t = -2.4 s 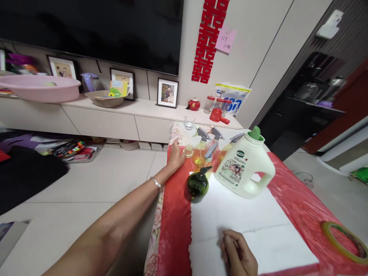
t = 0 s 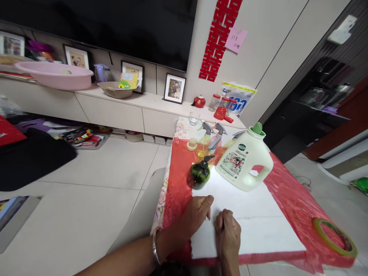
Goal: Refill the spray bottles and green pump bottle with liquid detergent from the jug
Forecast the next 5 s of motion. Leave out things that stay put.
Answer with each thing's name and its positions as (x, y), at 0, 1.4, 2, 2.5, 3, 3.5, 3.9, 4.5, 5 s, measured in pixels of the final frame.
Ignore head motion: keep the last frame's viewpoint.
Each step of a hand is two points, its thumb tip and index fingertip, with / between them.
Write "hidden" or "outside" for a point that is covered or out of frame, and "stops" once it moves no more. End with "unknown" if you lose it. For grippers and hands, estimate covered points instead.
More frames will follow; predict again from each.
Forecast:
dark green round bottle: (198, 176) (204, 173) (211, 200) (213, 207) (219, 203) (226, 198) (227, 199) (245, 206) (248, 202)
black pump head with white tube: (206, 161) (207, 161) (215, 182) (217, 190) (224, 192) (230, 189) (232, 190) (193, 156) (194, 167)
left hand: (211, 196)/(208, 216) (192, 192)/(199, 187) (209, 190)/(222, 171) (218, 202)/(219, 170) (219, 202)/(217, 167) (228, 204)/(225, 167) (232, 201)/(227, 168) (201, 155)/(197, 158) (201, 166)/(198, 166)
right hand: (227, 210)/(223, 229) (193, 180)/(207, 163) (205, 208)/(215, 179) (208, 214)/(225, 182) (213, 210)/(233, 182) (219, 207)/(239, 180) (221, 206)/(242, 179) (238, 209)/(262, 186) (239, 206)/(269, 185)

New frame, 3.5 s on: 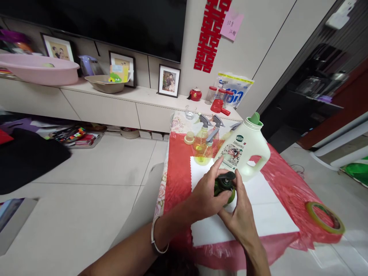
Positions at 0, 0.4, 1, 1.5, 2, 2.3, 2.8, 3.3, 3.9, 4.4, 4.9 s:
dark green round bottle: (225, 189) (226, 189) (244, 194) (246, 191) (232, 184) (227, 182) stops
black pump head with white tube: (228, 179) (230, 180) (191, 149) (193, 160) (190, 160) (187, 159) stops
pale green detergent jug: (243, 151) (243, 151) (243, 151) (243, 151) (243, 151) (243, 151) (243, 151) (241, 148) (245, 150) (280, 158) (289, 183)
left hand: (227, 193)/(223, 158) (231, 190)/(226, 160) (199, 147)/(195, 151) (199, 159)/(196, 159) (196, 163)/(191, 155) (229, 186)/(221, 163) (232, 199)/(221, 166) stops
right hand: (218, 197)/(237, 171) (220, 196)/(240, 169) (237, 197)/(260, 175) (238, 195)/(266, 173) (225, 189)/(249, 168) (223, 187)/(240, 167) (252, 185)/(255, 175) (254, 158)/(255, 158) (263, 151)/(262, 153) (305, 166)/(313, 165) unknown

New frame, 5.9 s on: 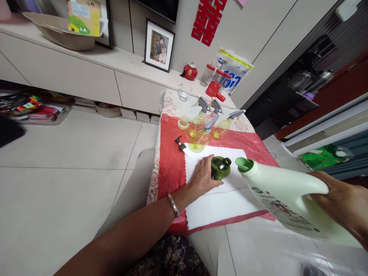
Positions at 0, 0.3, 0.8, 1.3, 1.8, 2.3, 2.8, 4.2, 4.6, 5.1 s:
dark green round bottle: (220, 168) (220, 168) (221, 168) (220, 168) (221, 168) (220, 168) (220, 168) (221, 168) (219, 165) (214, 160)
pale green detergent jug: (289, 199) (287, 197) (286, 195) (285, 194) (285, 193) (286, 191) (286, 190) (285, 189) (282, 182) (269, 171)
left hand: (221, 183)/(215, 155) (222, 184)/(215, 156) (222, 184)/(216, 155) (222, 184)/(215, 155) (222, 184)/(215, 156) (222, 184)/(215, 156) (222, 184)/(215, 156) (222, 184)/(216, 156) (221, 181)/(214, 153) (218, 173)/(209, 148)
right hand: (310, 192)/(305, 181) (309, 190)/(302, 179) (308, 187)/(301, 177) (308, 186)/(300, 175) (305, 183)/(301, 177) (305, 182)/(299, 172) (308, 181)/(300, 169) (306, 181)/(300, 170) (307, 177)/(299, 167) (290, 164)/(284, 158)

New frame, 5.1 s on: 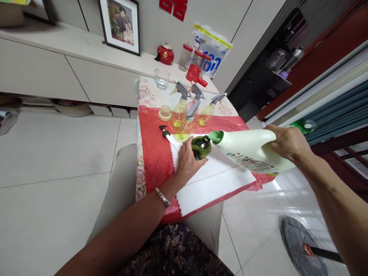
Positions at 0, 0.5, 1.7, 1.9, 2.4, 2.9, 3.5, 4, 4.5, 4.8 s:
pale green detergent jug: (251, 150) (247, 145) (246, 140) (246, 140) (246, 139) stops
left hand: (205, 160)/(194, 137) (201, 157)/(189, 137) stops
right hand: (268, 141)/(264, 136) (261, 136)/(256, 132) (256, 131)/(253, 124) (258, 131)/(254, 124) (258, 131)/(254, 124) (259, 129)/(254, 121) stops

